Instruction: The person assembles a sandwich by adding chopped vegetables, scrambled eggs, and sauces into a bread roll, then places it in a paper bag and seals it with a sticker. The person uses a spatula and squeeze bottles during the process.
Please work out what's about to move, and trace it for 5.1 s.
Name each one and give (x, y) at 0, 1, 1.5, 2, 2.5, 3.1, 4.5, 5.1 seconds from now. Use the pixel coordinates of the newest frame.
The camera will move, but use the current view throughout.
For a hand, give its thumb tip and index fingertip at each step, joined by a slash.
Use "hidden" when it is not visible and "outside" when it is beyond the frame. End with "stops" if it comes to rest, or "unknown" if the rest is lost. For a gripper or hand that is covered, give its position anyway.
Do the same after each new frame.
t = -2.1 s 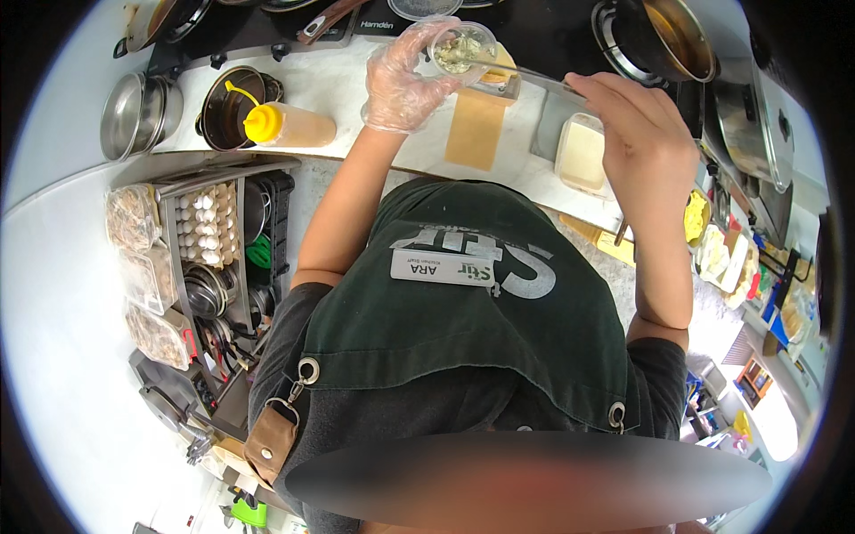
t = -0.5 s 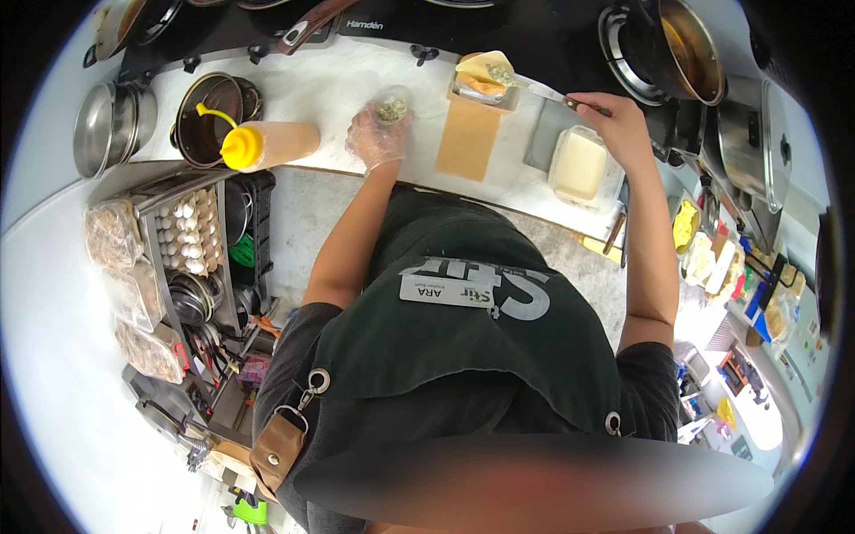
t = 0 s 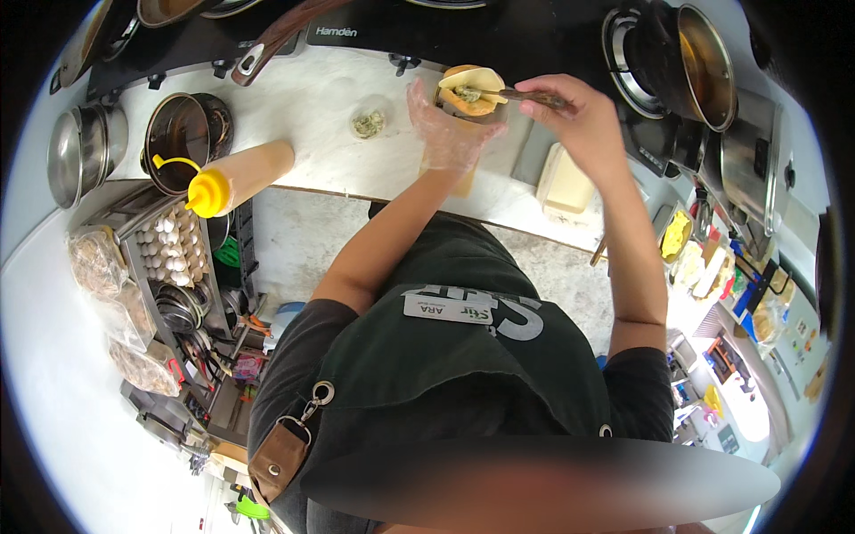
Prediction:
wooden-handled metal spreading spatula: (518, 95) (515, 121) (495, 119) (485, 132) (520, 141) (557, 128) (541, 133) (581, 228)
left hand: (498, 125)/(419, 82) (496, 109)/(446, 79) (493, 107)/(448, 75) (510, 107)/(445, 77) (509, 106)/(441, 73) (496, 109)/(429, 69) (480, 114)/(434, 62) (476, 107)/(425, 54)
right hand: (527, 108)/(522, 83) (517, 135)/(510, 117) (517, 141)/(504, 126) (479, 143)/(479, 126) (529, 161)/(526, 145) (573, 153)/(565, 140) (555, 159)/(561, 151) (576, 265)/(583, 263)

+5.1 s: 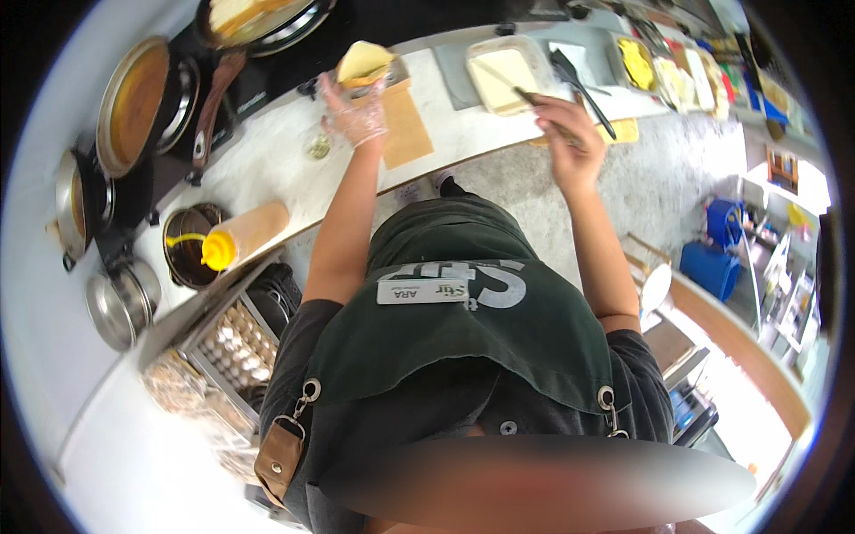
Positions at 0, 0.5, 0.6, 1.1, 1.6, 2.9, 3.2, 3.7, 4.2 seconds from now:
wooden-handled metal spreading spatula: (520, 93) (586, 104) (572, 104) (549, 102) (557, 99) stops
black plastic spoon: hidden hidden hidden (623, 66) (616, 58) (611, 68) (615, 72) (642, 72) (509, 30)
left hand: (387, 83)/(323, 77) (382, 115)/(314, 115) (382, 116)/(317, 119) (461, 118)/(411, 118) (587, 78)/(576, 65) (604, 89)/(581, 62) (604, 86)/(585, 60) (619, 83)/(601, 54) (428, 115)/(408, 112)
right hand: (537, 121)/(537, 113) (582, 130)/(582, 120) (570, 129)/(568, 119) (553, 142)/(552, 118) (622, 70)/(620, 62) (612, 77)/(609, 72) (619, 76)/(613, 75) (647, 77)/(638, 74) (528, 31)/(510, 31)

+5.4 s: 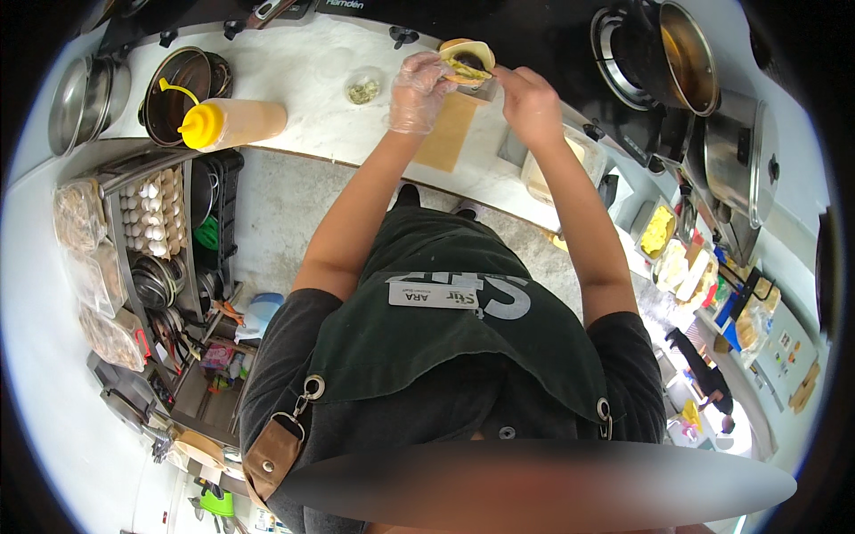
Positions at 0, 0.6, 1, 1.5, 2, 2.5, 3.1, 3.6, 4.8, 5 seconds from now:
black plastic spoon: (481, 69) (501, 70) (680, 227) (652, 243) (668, 233) (653, 235) (679, 243) (549, 94) (478, 79) (487, 72)
left hand: (453, 86)/(451, 71) (450, 90)/(448, 70) (571, 166)/(575, 143) (620, 237)/(630, 212) (615, 233)/(625, 193) (625, 227)/(618, 194) (639, 219)/(640, 182) (473, 104)/(465, 81) (450, 84)/(447, 67) (449, 85)/(446, 67)
right hand: (508, 84)/(493, 71) (517, 82)/(512, 70) (668, 236)/(669, 229) (635, 243)/(636, 236) (645, 223)/(645, 218) (636, 223)/(633, 217) (672, 239)/(667, 229) (547, 89)/(534, 80) (497, 83)/(492, 73) (505, 80)/(500, 71)

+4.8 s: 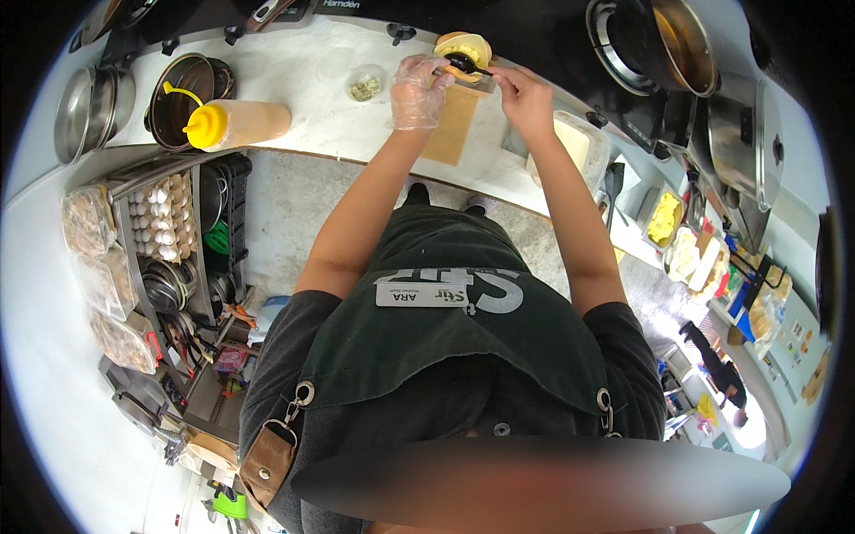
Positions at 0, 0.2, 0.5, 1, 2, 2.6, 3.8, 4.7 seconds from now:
small clear plastic cup: (365, 85) (365, 85) (365, 85) (365, 85) (365, 85) (396, 99) (460, 77) (440, 66)
wooden-handled metal spreading spatula: (584, 201) (584, 201) (584, 201) (584, 201) (589, 211) (508, 145) (551, 127) (511, 129)
black plastic spoon: (474, 69) (485, 63) (582, 76) (670, 225) (658, 244) stops
left hand: (450, 78)/(445, 61) (449, 79)/(444, 62) (440, 83)/(431, 62) (392, 134)/(363, 126) (389, 100)/(336, 99) (410, 116)/(388, 81) (448, 93)/(452, 44) (441, 93)/(423, 38)
right hand: (496, 74)/(490, 65) (503, 71)/(498, 62) (586, 98)/(578, 85) (659, 224)/(662, 219) (577, 221)/(580, 221) (565, 194)/(540, 158) (589, 165)/(575, 130) (531, 156)/(523, 129)

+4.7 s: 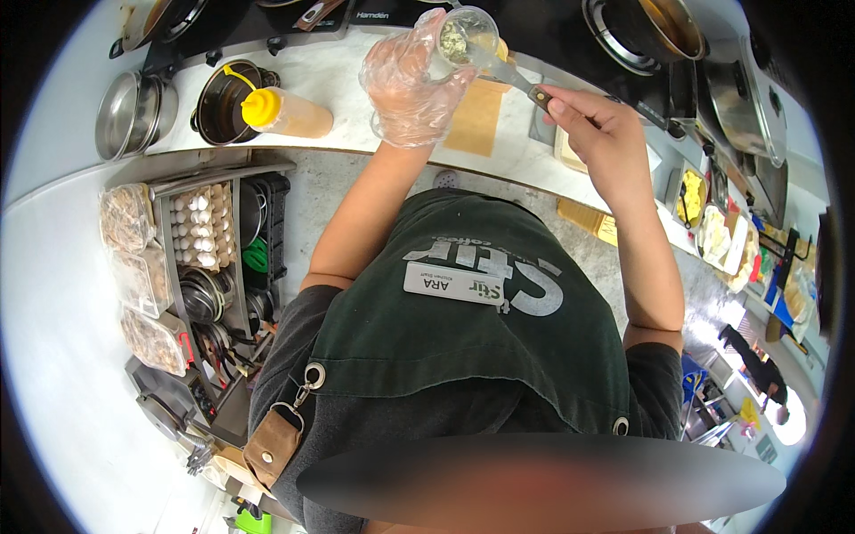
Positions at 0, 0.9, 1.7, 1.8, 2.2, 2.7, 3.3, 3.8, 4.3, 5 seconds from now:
small clear plastic cup: (466, 39) (471, 25) (485, 14) (482, 17) (471, 26) (483, 42) (454, 40) (471, 43) (461, 42) (454, 43)
wooden-handled metal spreading spatula: (532, 91) (591, 83) (591, 57) (585, 62) (595, 59) (579, 73) (564, 74) (552, 81) (577, 85) (580, 74)
left hand: (470, 67)/(450, 15) (491, 51)/outside (484, 54)/outside (480, 57)/outside (486, 61)/(451, 4) (473, 67)/(461, 12) (472, 65)/(438, 21) (464, 67)/(443, 21) (478, 68)/(441, 26) (477, 62)/(441, 30)
right hand: (552, 104)/(542, 87) (618, 93)/(591, 83) (630, 70)/(613, 50) (618, 72)/(598, 55) (623, 72)/(599, 57) (617, 86)/(599, 66) (584, 82)/(565, 75) (577, 87)/(562, 71) (598, 89)/(580, 82) (606, 79)/(586, 68)

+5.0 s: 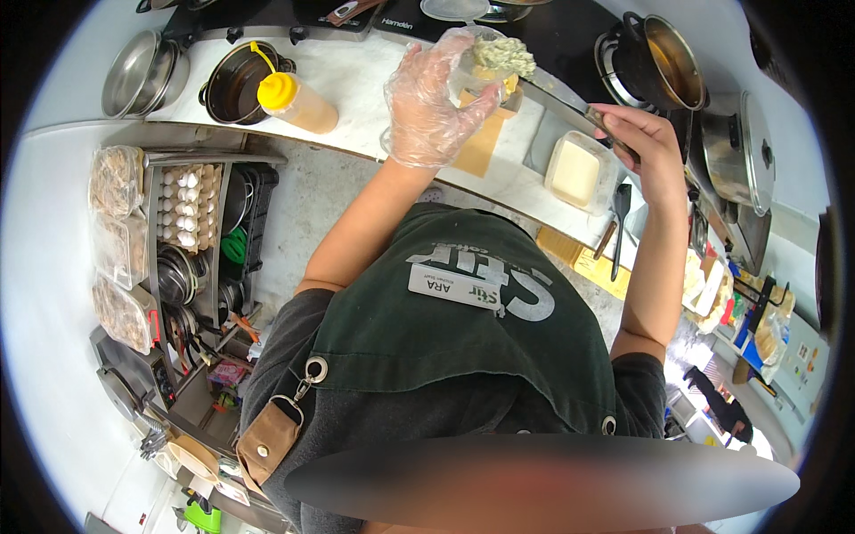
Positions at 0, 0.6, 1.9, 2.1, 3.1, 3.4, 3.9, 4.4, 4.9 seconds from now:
small clear plastic cup: (478, 64) (470, 66) (397, 103) (381, 117) (384, 109) stops
wooden-handled metal spreading spatula: (584, 111) (587, 105) (577, 107) (553, 117) (542, 122) (524, 114) (529, 113) (528, 110) (540, 109)
left hand: (494, 85)/(469, 50) (487, 99)/(418, 41) (420, 105)/(384, 83) (401, 125)/(362, 112) (504, 114)/(472, 63) stops
right hand: (608, 118)/(592, 106) (611, 118)/(592, 103) (592, 119)/(580, 109) (564, 125)/(559, 119) (553, 147)/(550, 131) (533, 137)/(532, 121) (537, 134)/(536, 119) (551, 133)/(540, 115) (553, 127)/(549, 113)

